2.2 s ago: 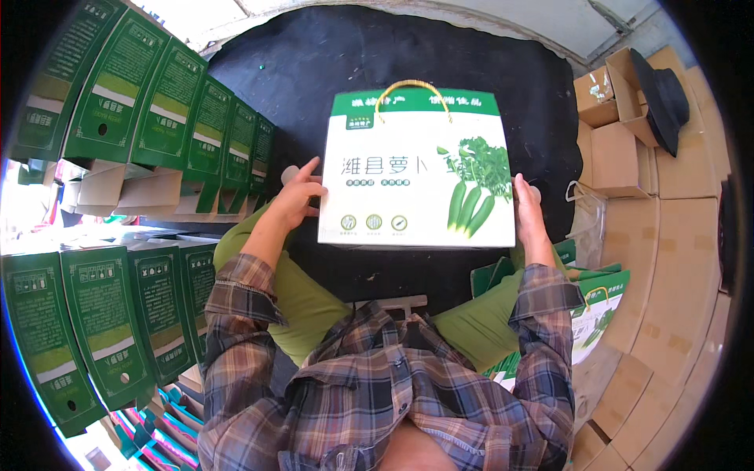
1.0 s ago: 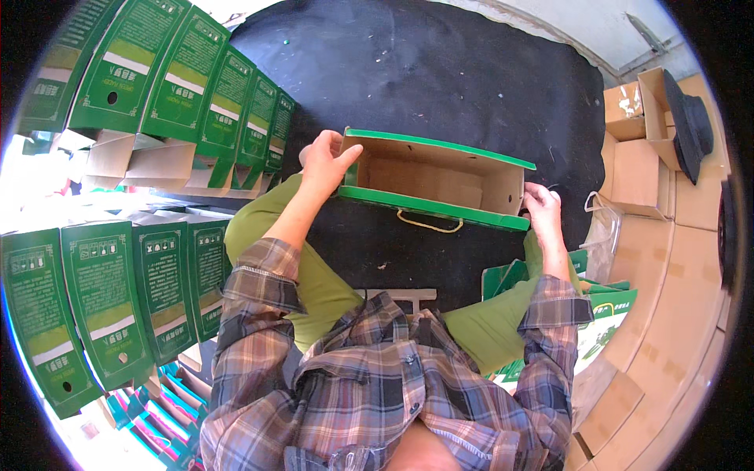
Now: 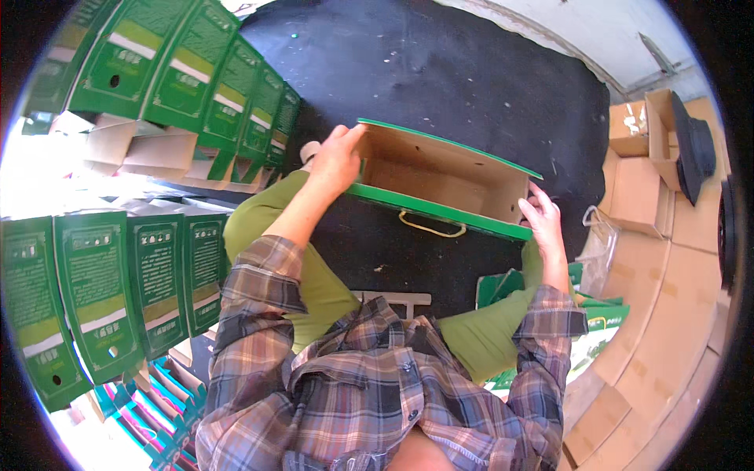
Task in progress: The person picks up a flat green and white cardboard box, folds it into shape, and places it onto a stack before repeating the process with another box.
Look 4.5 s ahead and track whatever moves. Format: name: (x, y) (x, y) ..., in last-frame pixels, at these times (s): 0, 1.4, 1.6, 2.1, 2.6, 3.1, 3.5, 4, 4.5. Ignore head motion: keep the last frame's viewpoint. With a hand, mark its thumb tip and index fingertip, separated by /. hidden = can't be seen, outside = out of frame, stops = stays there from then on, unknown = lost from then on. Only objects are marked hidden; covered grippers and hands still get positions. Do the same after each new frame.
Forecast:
stack of green gift boxes: (124, 283) (124, 283) (124, 283) (124, 283) (124, 283) (124, 283) (124, 283) (124, 283) (144, 290)
left hand: (355, 146)/(365, 120) (364, 174)/(366, 150) (362, 180)/(359, 162) (371, 209)/(384, 163) (368, 204)/(385, 165) (366, 199)/(391, 167) (375, 187)/(392, 163) (339, 163)/(329, 128) (274, 254)/(264, 249)
right hand: (523, 198)/(529, 181) (502, 217)/(512, 192) (499, 221)/(511, 196) (488, 235)/(503, 193) (488, 234)/(500, 195) (487, 235)/(495, 189) (487, 232)/(498, 185) (490, 234)/(501, 188) (491, 226)/(502, 188)

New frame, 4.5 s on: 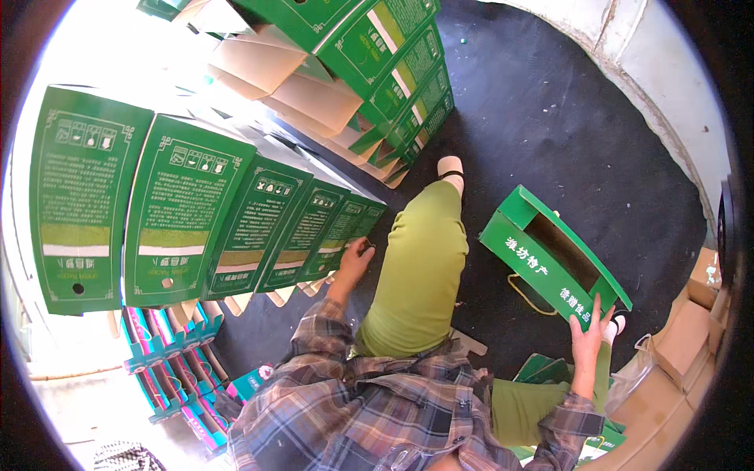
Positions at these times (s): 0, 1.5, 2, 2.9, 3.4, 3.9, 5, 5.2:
green and white cardboard gift box: (553, 259) (551, 267) (551, 263) (536, 257) (549, 265) (549, 262) (547, 271) (548, 272)
stack of green gift boxes: (226, 218) (231, 229) (210, 219) (178, 220) (225, 201) stops
stack of green gift boxes: (359, 65) (359, 65) (359, 65) (359, 65) (359, 65) (378, 76) (334, 88) (309, 83)
left hand: (372, 244)/(364, 234) (353, 237)/(354, 232) (328, 219)/(329, 215) (302, 203)/(291, 195) (444, 185)/(438, 167) (458, 150)/(441, 130) (406, 110)/(395, 100) (391, 103)/(378, 94)
right hand: (575, 319)/(601, 291) (585, 322)/(604, 301) (582, 315)/(600, 297) (567, 306)/(585, 288) (576, 317)/(596, 295) (575, 318)/(596, 298) (580, 328)/(598, 306) (581, 328)/(599, 308)

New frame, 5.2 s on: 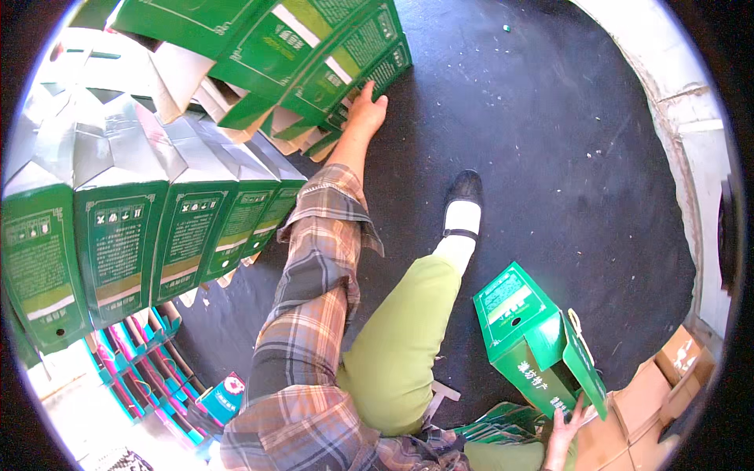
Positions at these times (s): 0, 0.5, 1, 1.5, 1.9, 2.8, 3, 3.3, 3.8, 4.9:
green and white cardboard gift box: (537, 338) (534, 344) (550, 356) (559, 376) (555, 378) (592, 380) (656, 311) (466, 148) (353, 256) (309, 265)
stack of green gift boxes: (277, 53) (248, 46) hidden hidden hidden hidden hidden hidden hidden hidden
left hand: (384, 93)/(369, 77) (376, 103)/(351, 87) (489, 328)/(503, 306) (491, 361)/(536, 331) (512, 340)/(548, 336) (531, 354)/(569, 322) (557, 303)/(594, 225) (374, 254)/(337, 196) (347, 312)/(345, 296) (318, 318)/(323, 305)
right hand: (558, 411)/(583, 392) (555, 410)/(580, 393) (558, 401)/(585, 386) (557, 396)/(582, 380) (555, 403)/(573, 387) (610, 412)/(621, 400) (599, 404)/(608, 390) (589, 392)/(597, 377) (569, 392)/(576, 378) (553, 421)/(563, 408)

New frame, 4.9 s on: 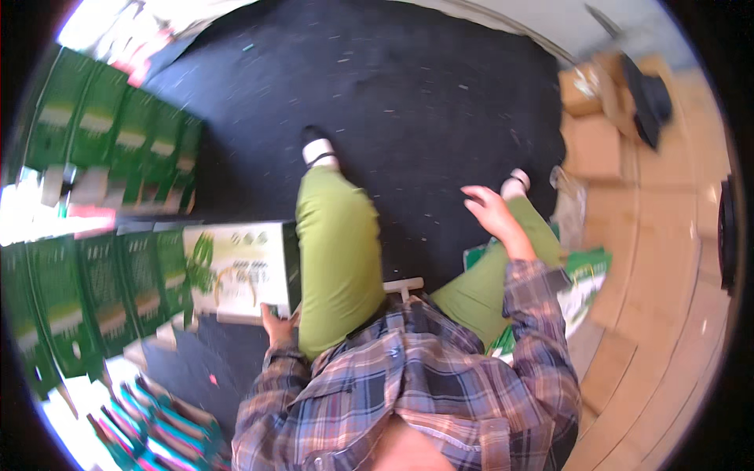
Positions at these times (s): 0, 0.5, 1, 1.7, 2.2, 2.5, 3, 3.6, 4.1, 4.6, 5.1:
green and white cardboard gift box: (239, 271) (227, 265) (201, 260) stops
green and white cardboard gift box: (577, 294) (577, 294) (551, 311) (569, 317) (607, 317) (640, 223) (493, 111) (467, 102) (467, 124) (462, 118) (451, 133)
left hand: (272, 301)/(272, 294) (250, 291)/(233, 294) (253, 97)/(246, 74) (412, 133)/(423, 115) (413, 133)/(424, 114) (381, 111)/(389, 92) (286, 47)/(276, 44) (328, 81)/(328, 72) (354, 101)/(354, 78) (359, 106)/(357, 95) (380, 130)/(388, 92)
right hand: (467, 200)/(464, 187) (584, 230)/(584, 221) (510, 337)/(502, 338) (537, 358)/(536, 350) (603, 345)/(600, 335) (624, 280)/(628, 272) (581, 185)/(572, 170) (555, 142)/(573, 138) (560, 149)/(587, 154) (548, 154)/(551, 128) (544, 149)/(544, 123)

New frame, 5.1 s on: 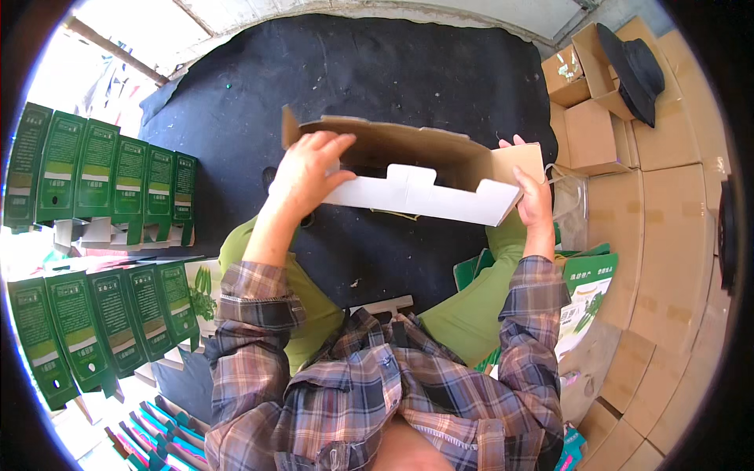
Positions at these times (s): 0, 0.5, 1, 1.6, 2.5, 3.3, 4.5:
green and white cardboard gift box: (410, 171) (414, 156) (392, 159) (392, 172) (398, 192) (389, 221) (385, 184)
left hand: (348, 172)/(351, 135) (339, 151)/(366, 121) (339, 154)/(364, 126) (340, 165)/(336, 151) (348, 177)/(334, 143) (310, 177)/(310, 179) (301, 177)/(299, 168)
right hand: (516, 163)/(515, 135) (515, 153)/(520, 130) (466, 170)/(470, 135) (468, 167)/(474, 126) (448, 187)/(463, 152) (473, 182)/(460, 197) (472, 197)/(466, 187)

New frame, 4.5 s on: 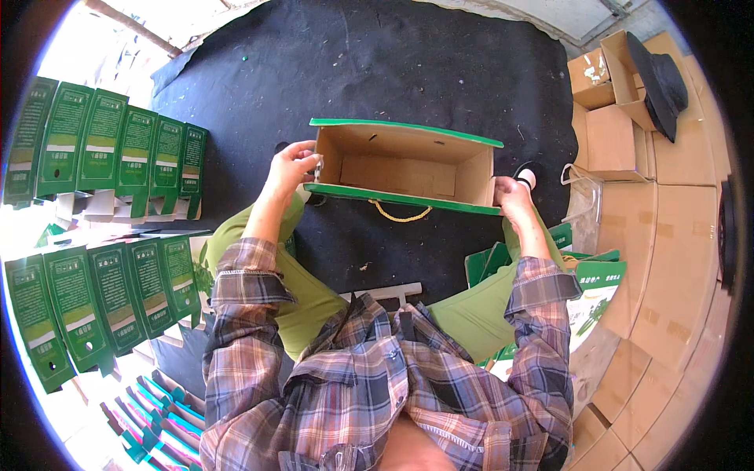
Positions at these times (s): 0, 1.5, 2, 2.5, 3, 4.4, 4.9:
green and white cardboard gift box: (405, 167) (405, 167) (404, 169) (404, 163) (368, 118) (235, 160) (231, 162)
left hand: (318, 153)/(317, 144) (354, 192)/(360, 154) (353, 193)/(362, 158) (370, 180)/(382, 154) (353, 160)/(331, 123) (238, 183)/(251, 182) (235, 186)/(243, 188)
right hand: (493, 188)/(487, 178) (466, 209)/(466, 168) (466, 211)/(467, 171) (467, 209)/(465, 165) (517, 156)/(520, 139) (502, 182)/(500, 170) (493, 190)/(490, 175)

